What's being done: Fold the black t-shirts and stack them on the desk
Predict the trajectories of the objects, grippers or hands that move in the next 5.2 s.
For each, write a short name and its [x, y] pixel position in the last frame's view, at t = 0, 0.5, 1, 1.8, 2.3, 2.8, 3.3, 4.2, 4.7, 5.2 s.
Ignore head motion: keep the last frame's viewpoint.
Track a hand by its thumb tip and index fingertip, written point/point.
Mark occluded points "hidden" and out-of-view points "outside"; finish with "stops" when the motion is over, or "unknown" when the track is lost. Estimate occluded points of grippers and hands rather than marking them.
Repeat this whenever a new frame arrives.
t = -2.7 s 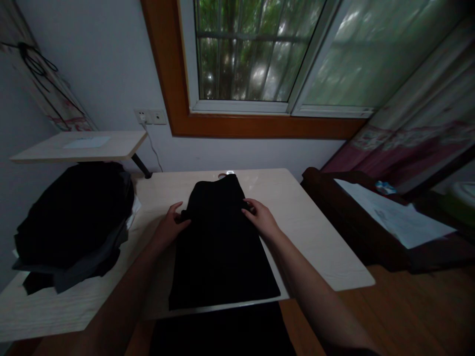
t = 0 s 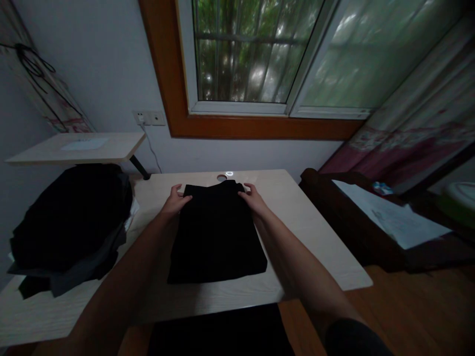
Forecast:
plain black t-shirt: [217, 231] [217, 244] [217, 234] [215, 224] [216, 230] [215, 228] [214, 219] stops
left hand: [192, 196]/[182, 186] [191, 216]/[189, 201] [189, 197]/[187, 189] [183, 182]/[180, 180] [192, 195]/[182, 187] [195, 197]/[186, 181] [193, 195]/[197, 183] [189, 215]/[192, 204] [173, 230]/[187, 218] [173, 233]/[191, 225]
right hand: [238, 193]/[243, 185] [238, 209]/[237, 196] [240, 190]/[239, 177] [239, 188]/[237, 174] [238, 198]/[242, 184] [236, 197]/[241, 182] [238, 191]/[236, 175] [241, 215]/[238, 203] [253, 225]/[246, 211] [252, 241]/[243, 227]

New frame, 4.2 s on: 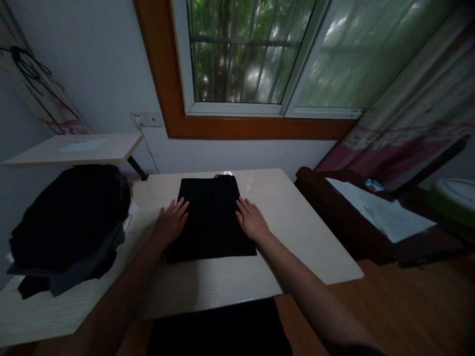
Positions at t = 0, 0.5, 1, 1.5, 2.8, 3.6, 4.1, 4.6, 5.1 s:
plain black t-shirt: [211, 218] [211, 218] [211, 218] [211, 217] [212, 239] [207, 228] stops
left hand: [187, 214]/[189, 203] [171, 229]/[184, 217] [170, 232]/[188, 223] [172, 238]/[188, 226] [185, 203]/[175, 193] [199, 208]/[202, 197] [192, 209]/[194, 197] [178, 217]/[185, 208] [163, 239]/[182, 230]
right hand: [237, 213]/[235, 202] [249, 223]/[242, 209] [248, 238]/[240, 224] [249, 241]/[241, 234] [240, 196]/[241, 187] [221, 199]/[220, 188] [216, 208]/[220, 196] [242, 214]/[236, 203] [245, 234]/[236, 221]

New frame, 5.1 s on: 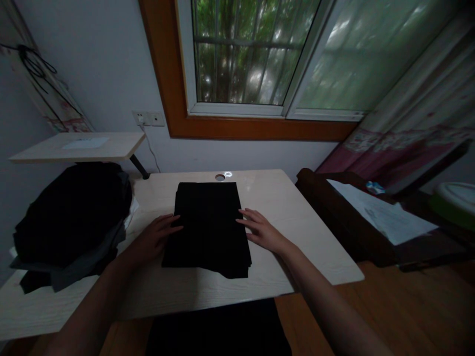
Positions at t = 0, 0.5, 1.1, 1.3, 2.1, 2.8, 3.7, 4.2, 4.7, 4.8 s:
plain black t-shirt: [208, 227] [209, 227] [209, 225] [209, 225] [208, 221] [205, 221] [204, 214] [202, 218] stops
left hand: [165, 237]/[183, 228] [165, 245]/[183, 231] [171, 256]/[190, 238] [164, 247]/[187, 237] [172, 223]/[171, 228] [176, 206]/[170, 212] [174, 200]/[174, 193] [202, 212]/[203, 200] [184, 208]/[185, 199] [180, 208]/[183, 200]
right hand: [246, 234]/[237, 220] [243, 243]/[234, 238] [245, 240]/[237, 237] [244, 241]/[237, 237] [249, 219]/[248, 226] [234, 207]/[236, 207] [235, 196]/[234, 189] [208, 210]/[207, 199] [220, 208]/[219, 196] [223, 208]/[222, 196]

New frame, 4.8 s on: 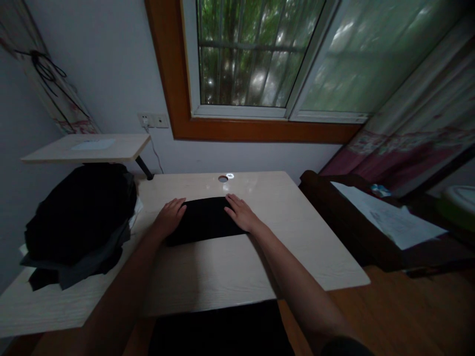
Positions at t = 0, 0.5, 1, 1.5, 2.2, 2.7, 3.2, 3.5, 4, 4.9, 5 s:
plain black t-shirt: [206, 220] [206, 219] [206, 219] [207, 220] [207, 219] [207, 219] [206, 219] [206, 219] [206, 219] [240, 207] [252, 205]
left hand: [184, 209]/[186, 201] [170, 207]/[174, 202] [168, 203]/[172, 201] [174, 207]/[170, 195] [173, 207]/[172, 195] [179, 213]/[184, 213] [173, 207]/[178, 205] [175, 207]/[174, 200] stops
right hand: [226, 209]/[225, 197] [241, 208]/[238, 199] [243, 205]/[240, 198] [240, 211]/[238, 200] [240, 209]/[238, 200] [239, 216]/[237, 202] [240, 210]/[238, 202] [237, 212]/[239, 197] [238, 210]/[242, 194] [268, 201]/[276, 198] [282, 204]/[289, 203]

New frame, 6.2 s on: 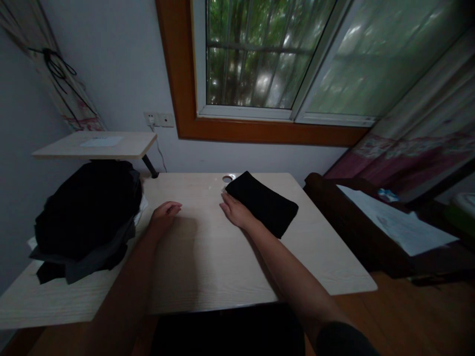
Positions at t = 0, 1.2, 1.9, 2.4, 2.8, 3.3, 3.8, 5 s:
plain black t-shirt: [262, 203] [298, 208] [303, 206] stops
left hand: [179, 206]/[181, 206] [180, 207]/[182, 207] [179, 207]/[182, 207] [180, 208]/[183, 207] [180, 208]/[183, 207] [180, 208]/[183, 207] [180, 208]/[183, 208] [116, 213]/[102, 199]
right hand: [222, 205]/[221, 194] [255, 206]/[253, 197] [268, 210]/[268, 201] [263, 201]/[263, 192] [267, 186]/[268, 182] [271, 192]/[271, 187] [269, 204]/[266, 200] [262, 212]/[255, 208]

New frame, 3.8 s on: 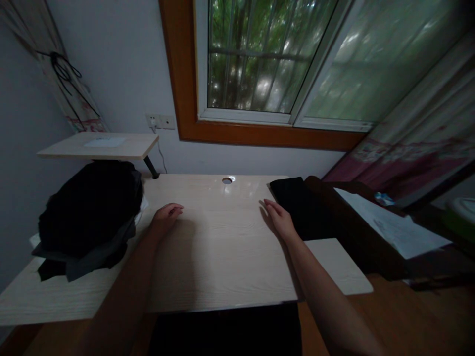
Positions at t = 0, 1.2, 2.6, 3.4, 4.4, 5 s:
black t-shirt with yellow and white print: [91, 208] [93, 206] [206, 224] [223, 217] [229, 220] [229, 222]
left hand: [180, 208]/[183, 208] [117, 212]/[104, 198] [214, 240]/[221, 235] [193, 218]/[192, 202] [197, 216]/[196, 217] [175, 207]/[177, 199]
right hand: [268, 206]/[264, 201] [260, 214]/[254, 209] [247, 219]/[238, 216] [250, 223]/[251, 228] [245, 215]/[245, 217] [247, 203]/[242, 201]

